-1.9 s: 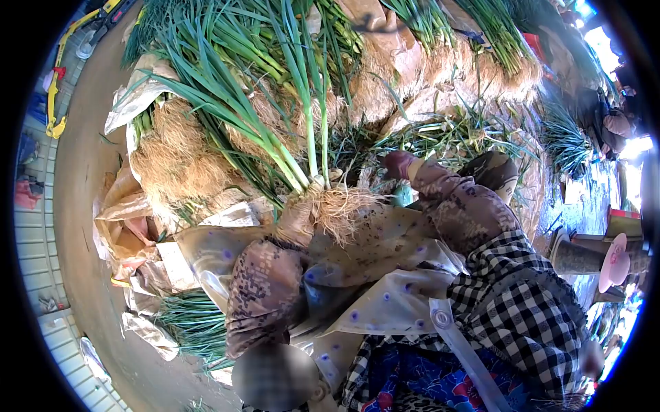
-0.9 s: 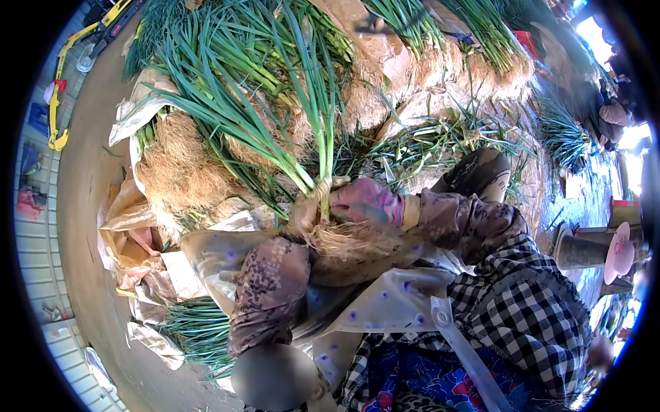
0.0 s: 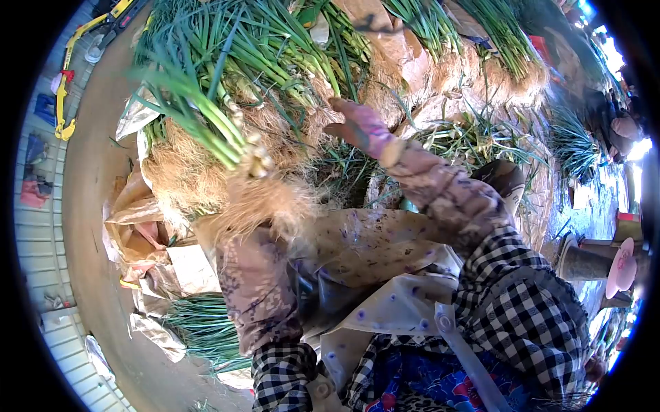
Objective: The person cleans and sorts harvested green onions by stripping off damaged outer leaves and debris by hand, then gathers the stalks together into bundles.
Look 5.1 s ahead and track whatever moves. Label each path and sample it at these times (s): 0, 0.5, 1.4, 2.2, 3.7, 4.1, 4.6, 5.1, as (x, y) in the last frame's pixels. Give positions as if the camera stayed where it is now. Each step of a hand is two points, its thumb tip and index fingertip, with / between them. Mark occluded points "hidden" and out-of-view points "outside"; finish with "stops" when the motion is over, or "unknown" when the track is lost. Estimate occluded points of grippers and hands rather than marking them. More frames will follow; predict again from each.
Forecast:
bunch of green onions: (222, 139) (255, 157) (260, 158) (267, 182) (281, 178) (289, 168) (284, 167) (234, 176)
left hand: (245, 152)/(242, 129) (293, 183)/(288, 167) (305, 194)/(303, 181) (318, 217)/(323, 212) (333, 200)/(334, 197) (335, 201)/(335, 193) (314, 198)/(326, 189) (288, 183)/(292, 178)
right hand: (328, 131)/(334, 106) (323, 172)/(326, 170) (393, 160)/(395, 157) (315, 113)/(316, 119) (423, 130)/(421, 113) (320, 172)/(317, 167) (328, 165)/(326, 157) (336, 126)/(340, 114)

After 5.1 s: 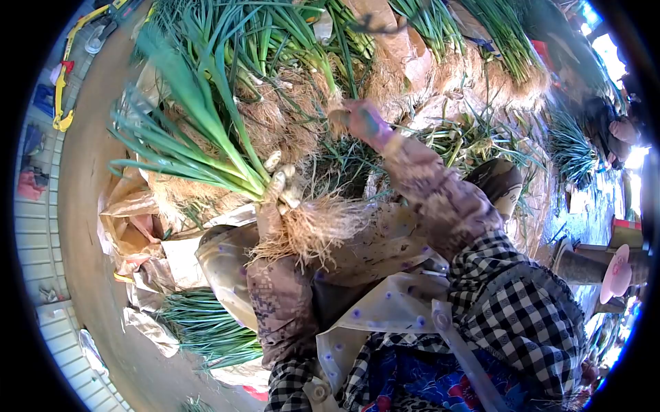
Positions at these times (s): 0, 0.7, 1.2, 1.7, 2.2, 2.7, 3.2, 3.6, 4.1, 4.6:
bunch of green onions: (232, 165) (269, 166) (261, 165) (213, 175) (214, 160) (232, 162) (257, 171) (264, 166) (270, 166) (260, 169)
thin green onion leaf: hidden (313, 145) (446, 91) hidden hidden hidden hidden hidden hidden hidden
broad green onion leaf: hidden hidden hidden hidden hidden hidden hidden (308, 115) (334, 140) (333, 131)
left hand: (285, 173)/(288, 169) (315, 187)/(319, 183) (306, 180)/(315, 170) (255, 202)/(263, 172) (257, 165)/(266, 146) (288, 173)/(289, 151) (302, 185)/(302, 186) (318, 182)/(316, 181) (314, 178)/(315, 176) (300, 185)/(308, 181)
right hand: (334, 121)/(338, 110) (313, 132)/(316, 134) (467, 111)/(463, 110) (399, 123)/(394, 120) (327, 99)/(329, 95) (400, 100)/(394, 94) (312, 144)/(318, 124) (316, 121)/(323, 118) (342, 145)/(343, 144) (378, 127)/(353, 139)

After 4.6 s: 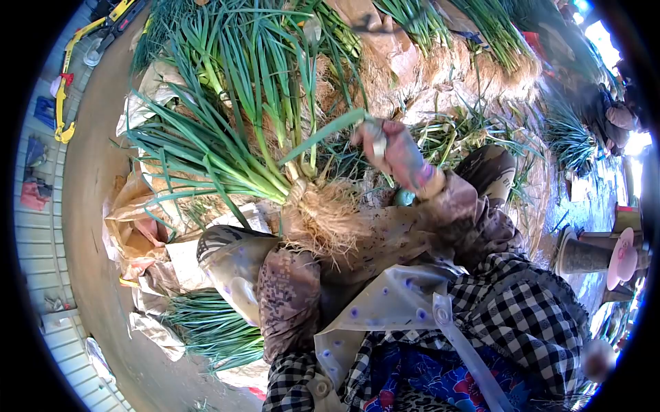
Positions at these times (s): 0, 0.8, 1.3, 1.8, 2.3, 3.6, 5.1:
bunch of green onions: (258, 170) (256, 178) (272, 169) (271, 168) (265, 176) (266, 173) (278, 181)
broad green onion leaf: (330, 129) (289, 98) (332, 119) (333, 124) (381, 117) hidden hidden
left hand: (299, 184)/(307, 180) (308, 196)/(315, 185) (315, 183)/(328, 174) (313, 181)/(334, 169) (311, 187)/(323, 179) (299, 190)/(308, 178) (326, 193)/(329, 183)
right hand: (376, 123)/(351, 135) (310, 93)/(311, 93) (357, 130)/(346, 130) (378, 129)/(373, 135) (389, 127)/(381, 119) (366, 122)/(354, 110) (368, 132)/(365, 134)

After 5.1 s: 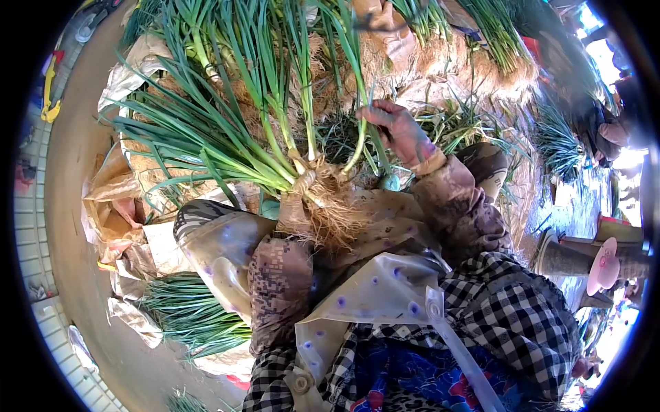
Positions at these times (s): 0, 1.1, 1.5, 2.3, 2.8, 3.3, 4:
left hand: (314, 175)/(317, 165) (331, 183)/(322, 177) (334, 184)/(326, 180) (333, 183)/(327, 180) (327, 180)/(326, 179) (333, 178)/(324, 176) (327, 177)/(316, 170)
right hand: (364, 114)/(360, 116) (305, 120)/(307, 100) (342, 116)/(344, 125) (382, 119)/(374, 134) (391, 47)/(384, 42) (302, 131)/(312, 121) (311, 148)/(309, 140)

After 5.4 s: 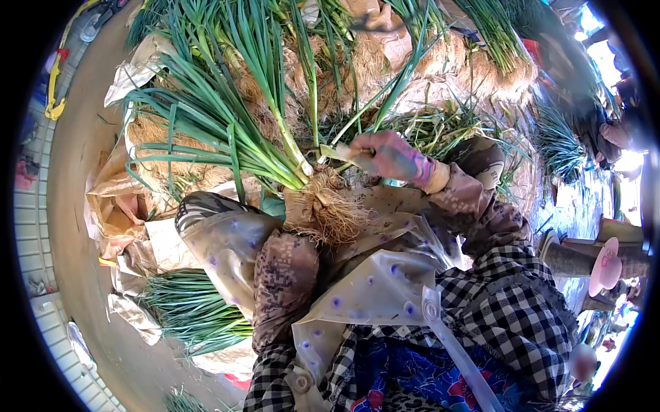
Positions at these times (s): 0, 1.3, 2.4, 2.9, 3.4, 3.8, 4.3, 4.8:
bunch of green onions: (268, 154) (263, 158) (263, 147) (264, 143) (263, 141) (265, 143) (242, 117) (246, 114)
long green onion leaf: hidden hidden hidden hidden (295, 92) (367, 91) (490, 103) hidden
left hand: (320, 175)/(318, 169) (312, 174)/(312, 168) (309, 174)/(312, 169) (303, 162)/(308, 157) (310, 170)/(313, 160) (319, 166)/(319, 151) (284, 127)/(286, 119) (274, 132)/(280, 118)
right hand: (350, 163)/(355, 159) (311, 185)/(309, 183) (306, 163)/(313, 147) (323, 182)/(324, 170) (296, 139)/(302, 127) (342, 154)/(342, 144) (507, 100)/(505, 95) (393, 128)/(384, 102)

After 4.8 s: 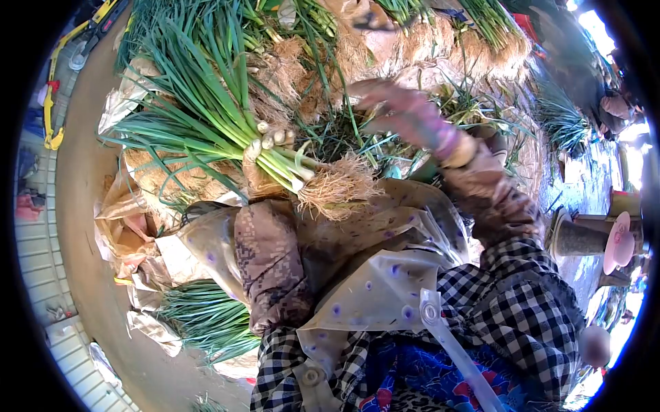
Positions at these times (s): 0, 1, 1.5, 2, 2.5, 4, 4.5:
bunch of green onions: (227, 129) (224, 111) (217, 110) (239, 129) (264, 128) (333, 125) (341, 123)
left hand: (256, 143)/(261, 127) (257, 103)/(258, 106) (254, 99)/(257, 101) (296, 142)/(291, 129) (329, 155)/(322, 149) (350, 179)/(330, 171) (350, 182)/(331, 172)
right hand: (376, 123)/(363, 97) (394, 157)/(405, 154) (406, 122)/(398, 94) (349, 156)/(337, 145) (265, 113)/(267, 107) (482, 36)/(473, 39) (388, 67)/(383, 57)

